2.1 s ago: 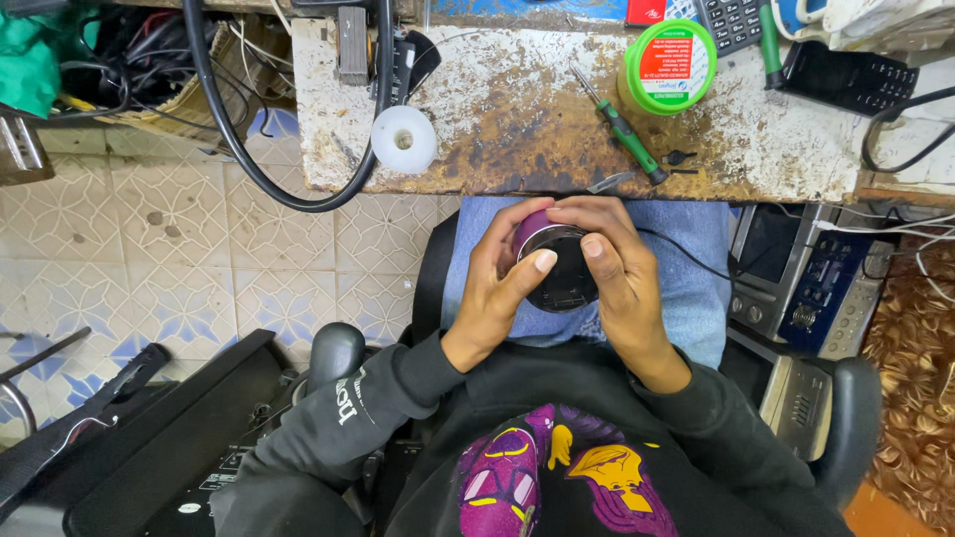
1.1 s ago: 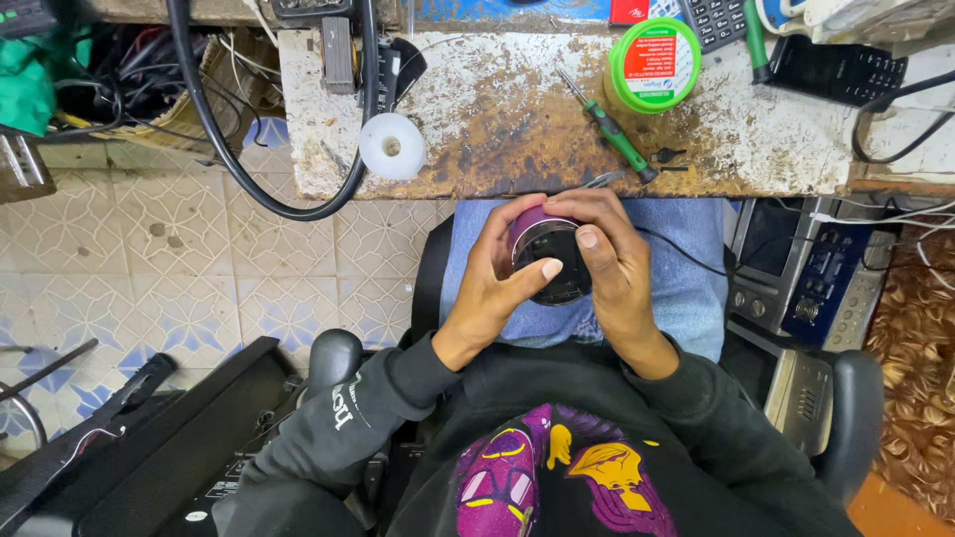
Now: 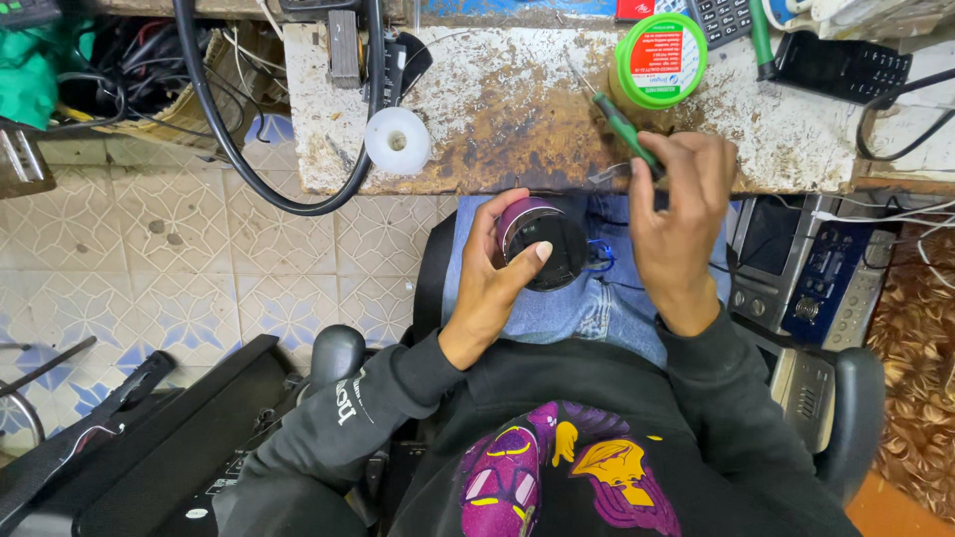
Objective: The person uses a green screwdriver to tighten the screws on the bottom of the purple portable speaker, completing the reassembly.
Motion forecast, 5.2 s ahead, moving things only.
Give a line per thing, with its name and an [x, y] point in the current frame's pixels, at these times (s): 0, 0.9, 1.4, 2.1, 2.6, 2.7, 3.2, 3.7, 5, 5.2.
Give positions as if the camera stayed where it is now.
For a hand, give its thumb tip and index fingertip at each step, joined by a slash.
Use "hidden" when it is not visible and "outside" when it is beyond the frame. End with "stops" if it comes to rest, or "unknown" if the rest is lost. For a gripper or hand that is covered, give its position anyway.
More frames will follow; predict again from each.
green and black screwdriver: [624, 128] [629, 302] [576, 289] [575, 282] [574, 298] [572, 304] stops
left hand: [545, 246]/[519, 188] [549, 252]/[525, 210] [540, 240]/[522, 205] [538, 238]/[520, 205] stops
right hand: [644, 155]/[643, 136] [648, 320]/[657, 299] [592, 314]/[590, 290] [574, 313]/[620, 310] [597, 335]/[597, 322] [589, 339]/[588, 319] [588, 349]/[591, 328] [586, 348]/[597, 342] [562, 337]/[615, 354] [586, 352]/[587, 330]

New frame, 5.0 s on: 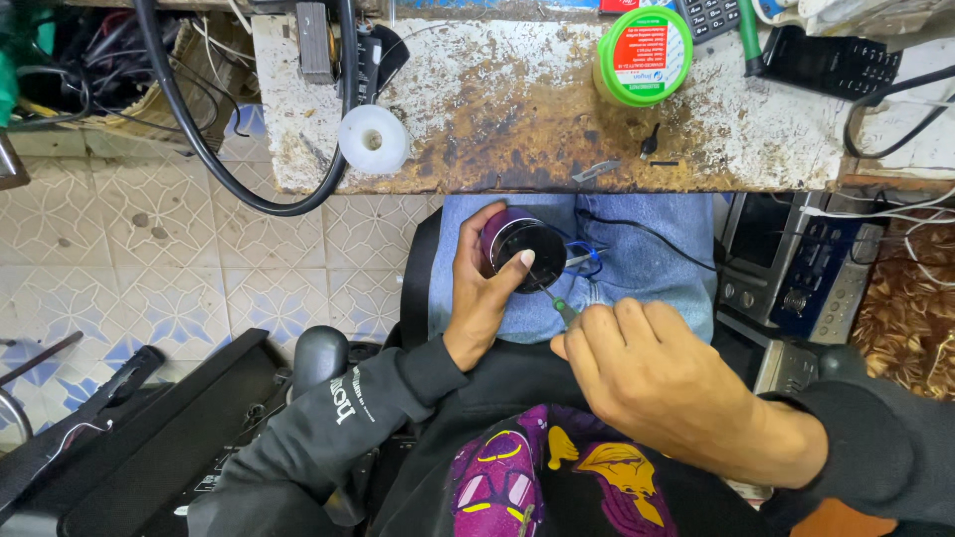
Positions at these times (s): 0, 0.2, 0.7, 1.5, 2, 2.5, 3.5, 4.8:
purple cylindrical speaker body: [512, 239] [511, 239] [507, 239] [504, 243] [510, 240] [513, 240] [537, 251] [515, 243]
round black speaker base with circuit board: [530, 257] [530, 257] [527, 255] [526, 255] [529, 256] [530, 255] [548, 281] [537, 264]
green and black screwdriver: [567, 313] [561, 315] [562, 311] [562, 315] [567, 316] [595, 311] [611, 258] hidden
left hand: [526, 253]/[503, 207] [526, 254]/[502, 207] [526, 252]/[498, 207] [524, 253]/[497, 209] [527, 257]/[501, 208] [526, 251]/[505, 208] [539, 271]/[534, 217] [529, 252]/[521, 209]
right hand: [548, 344]/[603, 360] [573, 359]/[574, 336] [561, 331]/[588, 331] [549, 341]/[605, 354] [552, 342]/[602, 350] [584, 334]/[624, 335] [564, 256]/[554, 227] unknown

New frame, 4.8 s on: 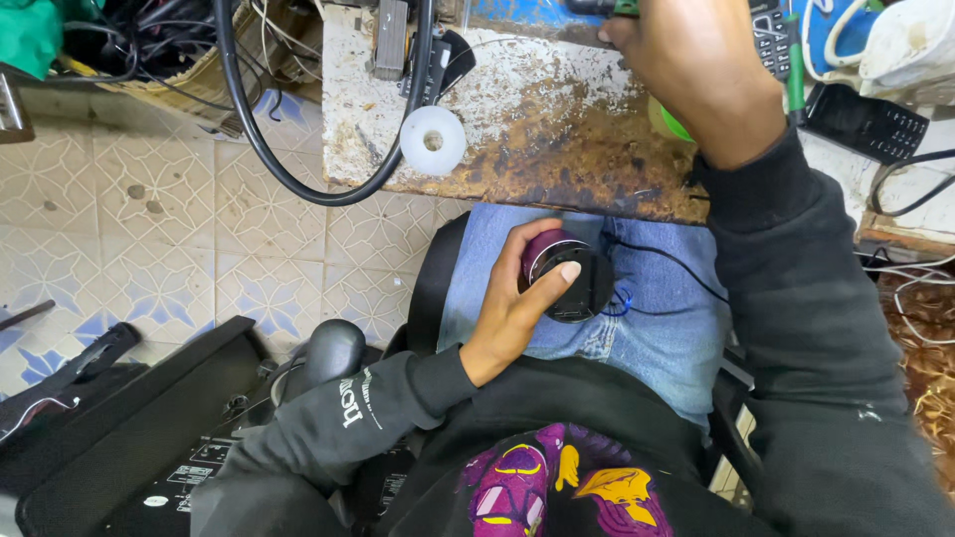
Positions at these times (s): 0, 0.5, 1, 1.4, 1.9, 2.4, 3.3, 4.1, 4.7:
green and black screwdriver: hidden [619, 7] [649, 119] [683, 249] [634, 268] [631, 270] [777, 361] [650, 291] [606, 268]

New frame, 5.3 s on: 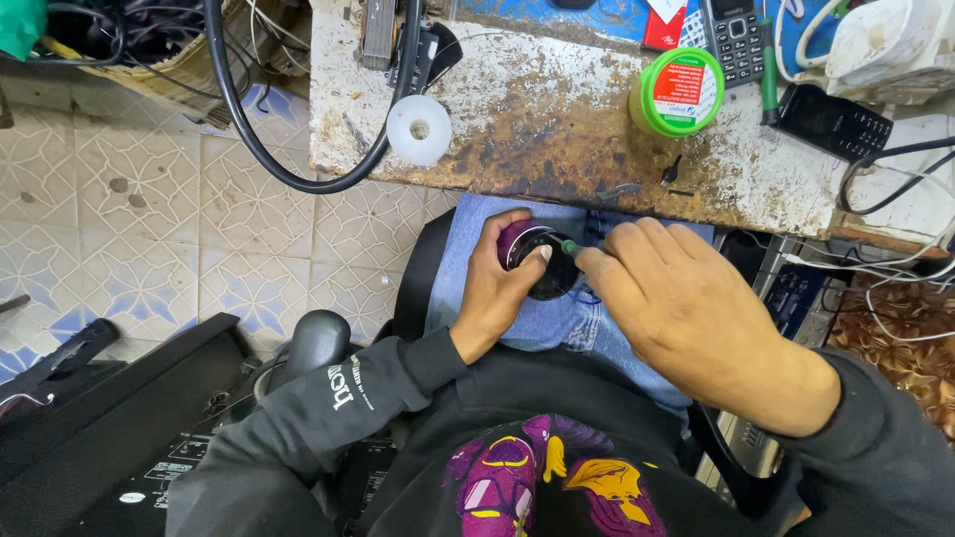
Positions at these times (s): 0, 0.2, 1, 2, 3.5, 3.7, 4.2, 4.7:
right hand: [592, 275]/[594, 258] [596, 270]/[604, 265] [596, 256]/[611, 258] [577, 255]/[605, 257] [569, 253]/[605, 253] [582, 249]/[598, 251] [568, 254]/[608, 258] [592, 253]/[597, 260]

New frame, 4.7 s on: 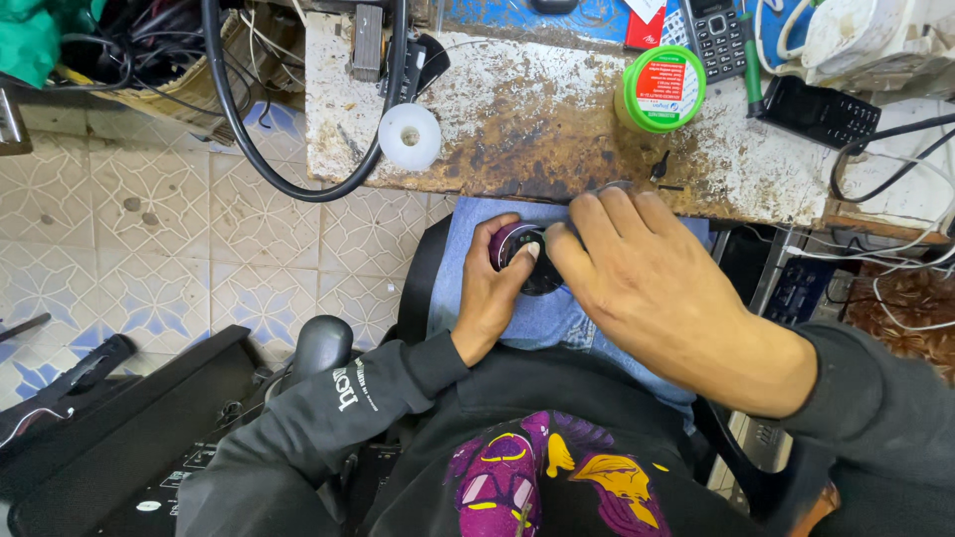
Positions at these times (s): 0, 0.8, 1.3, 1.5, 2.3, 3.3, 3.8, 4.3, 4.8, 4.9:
purple cylindrical speaker body: [516, 249] [517, 250] [518, 249] [521, 250] [543, 246] [560, 256] [558, 257] [556, 247] [545, 238] [548, 237]
round black speaker base with circuit board: [533, 261] [533, 262] [537, 263] [539, 267] [554, 264] [591, 226] [592, 228] [588, 261] [578, 255] [573, 252]
green and black screwdriver: hidden hidden hidden hidden [685, 279] [644, 257] [646, 270] [621, 299] [599, 301] [602, 307]
left hand: [532, 250]/[517, 219] [532, 251]/[517, 219] [535, 254]/[520, 219] [535, 257]/[521, 220] [546, 253]/[543, 213] [580, 270]/[571, 205] [570, 269]/[557, 204] [527, 248]/[558, 205] [572, 279]/[561, 190] [562, 269]/[562, 191]
right hand: [580, 246]/[585, 252] [579, 250]/[579, 245] [572, 256]/[589, 266] [548, 256]/[595, 257] [652, 274]/[693, 272] [599, 252]/[601, 213] [600, 263]/[613, 211] [544, 299]/[613, 224] [545, 286]/[610, 223] [542, 293]/[604, 219]

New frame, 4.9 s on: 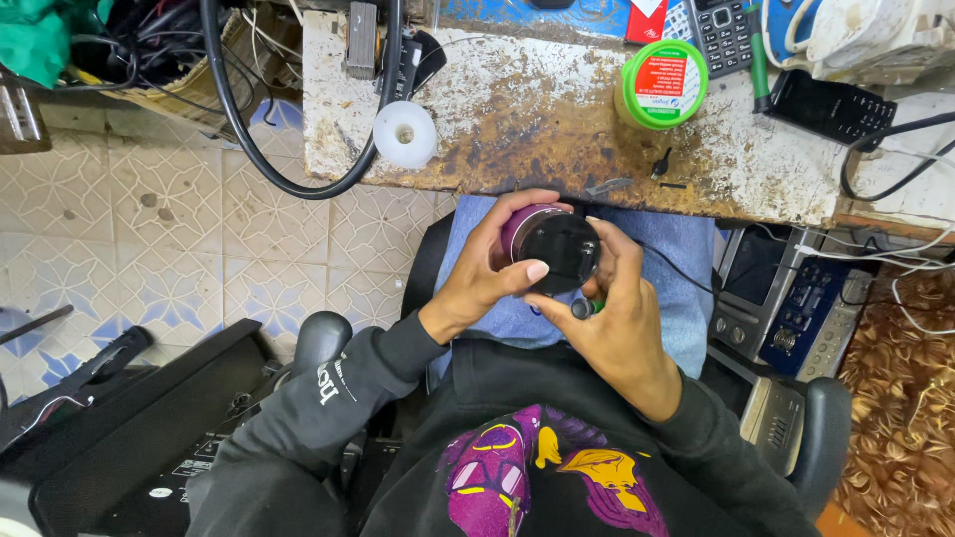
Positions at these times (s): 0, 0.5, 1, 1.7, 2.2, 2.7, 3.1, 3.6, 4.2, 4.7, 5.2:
purple cylindrical speaker body: [534, 237] [542, 240] [547, 246] [542, 240] [543, 244] [518, 201] [536, 95] [512, 71] [501, 61] [495, 55] [495, 54]
round black speaker base with circuit board: [560, 252] [569, 260] [599, 239] [582, 254] [571, 250] [576, 187] [568, 123] [555, 113] [537, 111] stops
green and black screwdriver: [588, 307] [614, 308] [636, 283] [625, 297] [617, 297] [588, 255] [551, 236] [648, 233] [683, 139] [545, 167] [541, 159]
left hand: [546, 269]/[550, 190] [527, 275]/[562, 194] [507, 229]/[560, 196] [518, 234]/[555, 187] [520, 221]/[560, 194] [559, 238]/[511, 131] [579, 134]/[539, 26] [561, 82]/[523, 25] [554, 62]/[516, 45] [547, 43]/[492, 70] [549, 42]/[490, 73]
right hand: [528, 293]/[590, 219] [550, 303]/[605, 213] [610, 282]/[598, 219] [564, 304]/[609, 204] [549, 296]/[600, 199] [602, 193]/[553, 227] [575, 148]/[541, 200] [630, 195]/[601, 173] [637, 137]/[628, 142] [544, 158]/[524, 144] [538, 153]/[524, 144]

